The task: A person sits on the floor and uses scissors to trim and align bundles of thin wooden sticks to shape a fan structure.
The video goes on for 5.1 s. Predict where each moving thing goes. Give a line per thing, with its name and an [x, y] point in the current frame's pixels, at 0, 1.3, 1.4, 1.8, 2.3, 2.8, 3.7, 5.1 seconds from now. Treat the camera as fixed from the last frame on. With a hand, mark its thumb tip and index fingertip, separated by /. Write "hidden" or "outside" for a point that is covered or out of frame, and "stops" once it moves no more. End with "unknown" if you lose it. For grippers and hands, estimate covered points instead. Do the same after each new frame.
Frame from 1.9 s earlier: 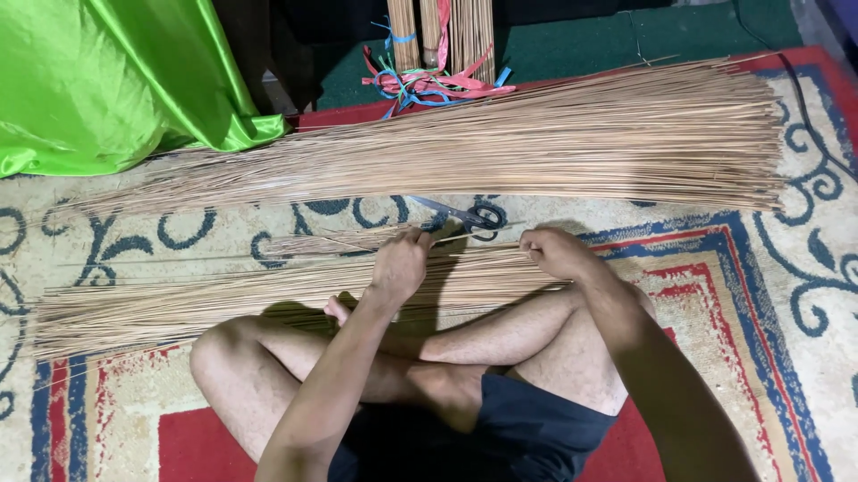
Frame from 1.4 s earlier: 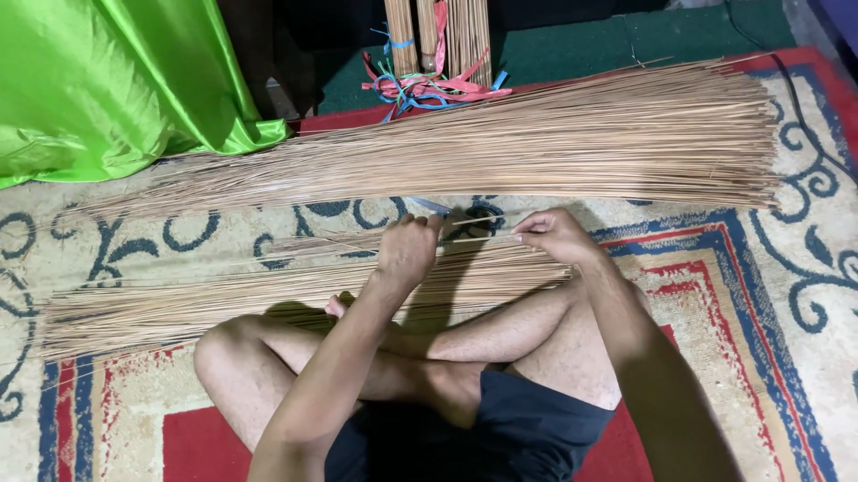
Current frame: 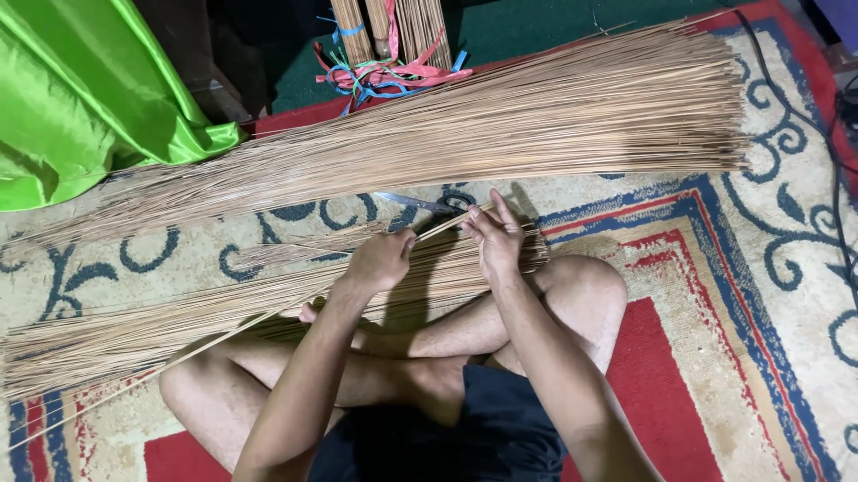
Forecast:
few long thin wooden sticks: [261, 319] [264, 301] [265, 302] [343, 267] [355, 272] [446, 253] [499, 252] [525, 280]
left hand: [407, 250]/[411, 253] [392, 276]/[396, 278] [403, 277]/[401, 277] [350, 291]/[351, 278] [400, 280]/[408, 276] [347, 287]/[352, 283] [357, 283]/[364, 279] [364, 273]/[364, 259]
right hand: [474, 211]/[496, 190] [439, 247]/[437, 229] [435, 260]/[434, 247] [477, 253]/[470, 250] [435, 267]/[428, 263] [483, 255]/[482, 253] [490, 265]/[482, 261] [419, 281]/[415, 288]

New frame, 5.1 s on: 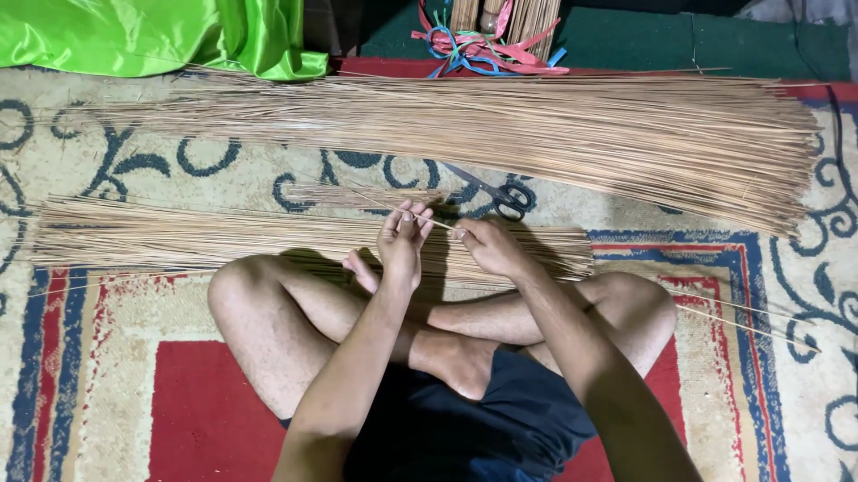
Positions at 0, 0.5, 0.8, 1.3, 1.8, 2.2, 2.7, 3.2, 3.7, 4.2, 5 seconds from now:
black-handled scissors: [493, 193] [493, 193] [485, 185] [487, 192] [456, 173] [434, 184] [387, 182] [373, 180] [379, 181] [378, 185] [462, 173]
few long thin wooden sticks: [563, 262] [555, 260] [558, 251] [550, 253] [530, 250] [520, 253] [510, 249] [505, 248] [506, 249] [506, 255] [524, 247]
right hand: [461, 237]/[455, 243] [456, 233]/[451, 241] [502, 199]/[507, 192] [502, 218]/[512, 210] [461, 206]/[477, 216] [474, 189]/[474, 183] [429, 188]/[438, 175] [422, 186]/[435, 172] [419, 192]/[437, 171] [416, 183]/[423, 167] [489, 188]/[492, 177]

